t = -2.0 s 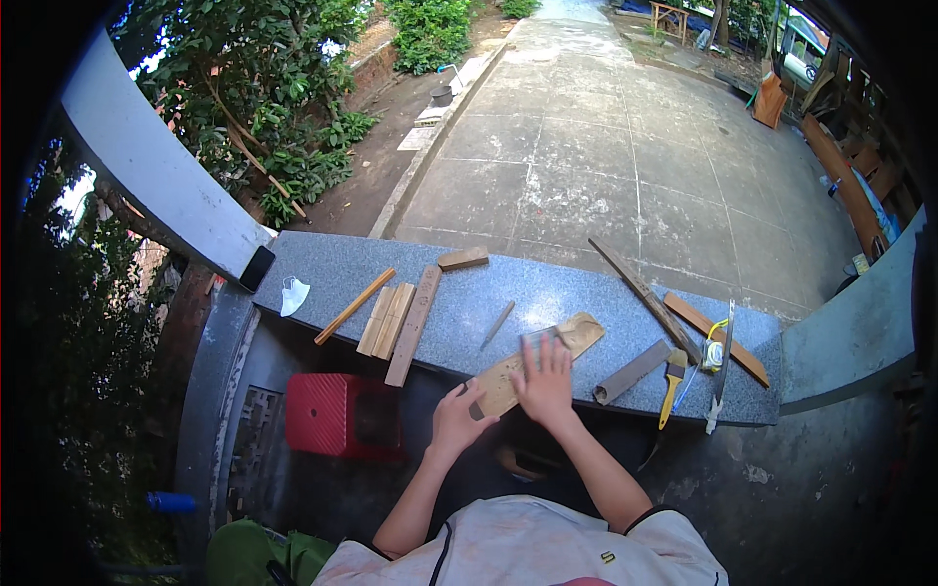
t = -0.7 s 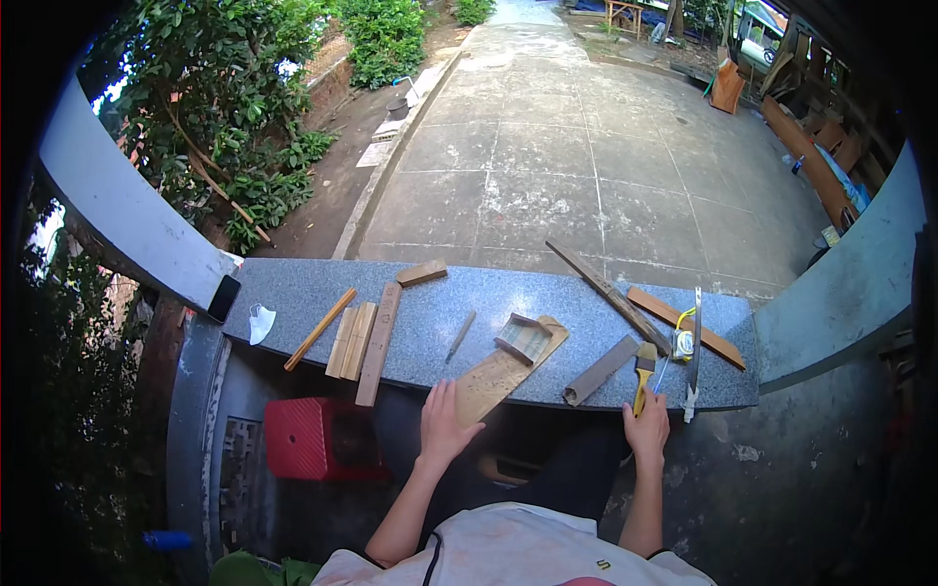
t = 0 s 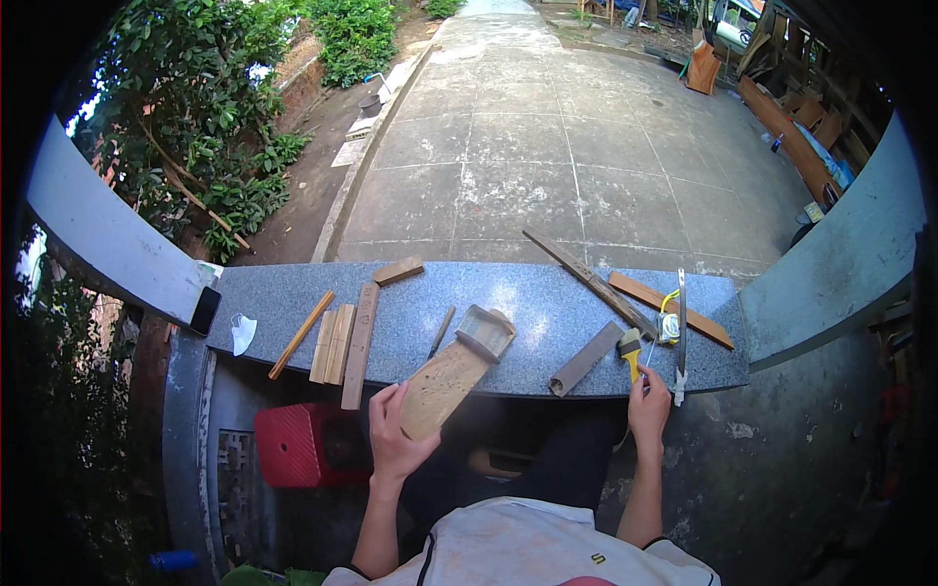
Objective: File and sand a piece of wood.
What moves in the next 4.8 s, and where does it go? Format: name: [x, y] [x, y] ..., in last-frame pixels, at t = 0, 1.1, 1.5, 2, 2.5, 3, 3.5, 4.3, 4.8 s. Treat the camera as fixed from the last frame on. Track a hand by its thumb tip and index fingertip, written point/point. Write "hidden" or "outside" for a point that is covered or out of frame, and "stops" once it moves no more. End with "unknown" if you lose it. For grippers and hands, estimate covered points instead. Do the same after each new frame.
wide pale wooden board: [451, 377] [488, 350] stops
yellow-handled paintbrush: [632, 359] [633, 348] [535, 315] [511, 338] [498, 364] [474, 393] [467, 397] [476, 398] [494, 393]
left hand: [434, 430]/[405, 384] [469, 401]/[441, 359] [481, 403]/[443, 361] [483, 403]/[446, 364] [482, 402]/[440, 363] [482, 402]/[426, 361] stops
right hand: [640, 381]/[640, 368] [648, 360]/[650, 351] [534, 313]/[535, 310] [505, 345]/[504, 329] [497, 358]/[497, 347] [468, 389]/[460, 371] [473, 396]/[448, 385] [484, 397]/[462, 383] [488, 401]/[479, 391]

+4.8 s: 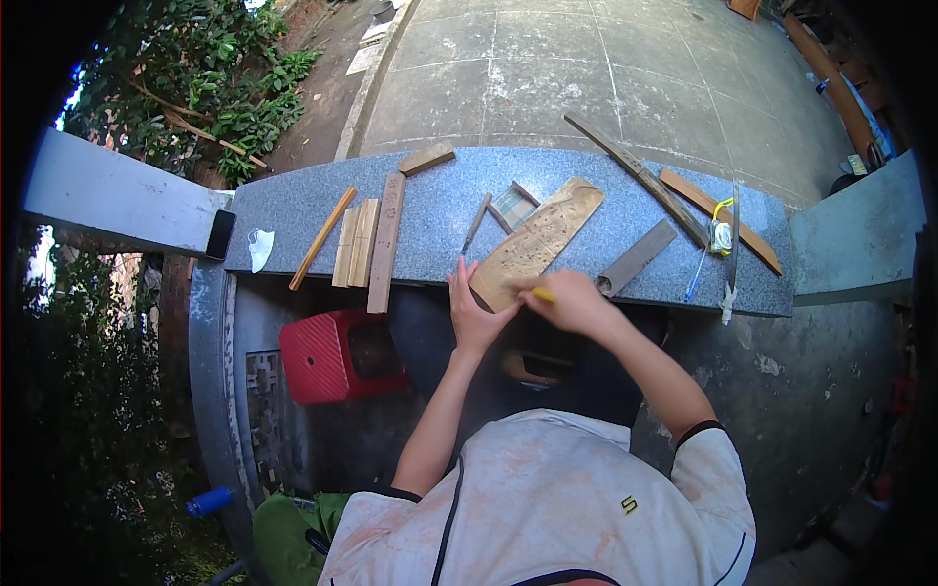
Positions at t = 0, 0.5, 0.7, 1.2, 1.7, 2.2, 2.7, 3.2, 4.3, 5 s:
wide pale wooden board: [535, 243] [537, 243] [538, 243] [538, 245] [537, 242] [537, 244] [533, 244] [535, 242] [514, 238] [514, 241]
yellow-handled paintbrush: [535, 290] [608, 223] [597, 240] [572, 213] [522, 249] [537, 268] [570, 232] [552, 257] [511, 274] [511, 222]
right hand: [528, 299]/[518, 288] [591, 232]/[590, 227] [592, 243]/[591, 235] [555, 226]/[549, 215] [526, 252]/[513, 236] [544, 268]/[522, 258] [562, 241]/[549, 226] [554, 257]/[539, 240] [509, 281]/[496, 270] [518, 225]/[504, 220]

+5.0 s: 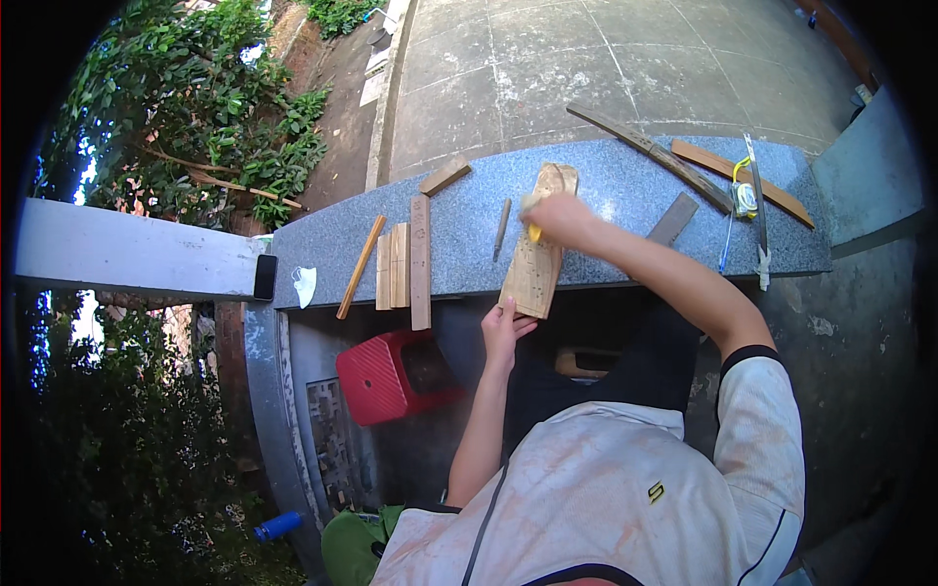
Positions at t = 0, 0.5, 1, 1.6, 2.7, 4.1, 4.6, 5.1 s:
yellow-handled paintbrush: [532, 224] [536, 304] [555, 230] [548, 236] [552, 260] [554, 266] [570, 209] [582, 242]
right hand: [539, 226]/[525, 223] [545, 298]/[536, 295] [564, 243]/[563, 236] [547, 247]/[534, 245] [553, 270]/[535, 263] [553, 276]/[534, 271] [566, 213]/[552, 200] [587, 243]/[566, 232]

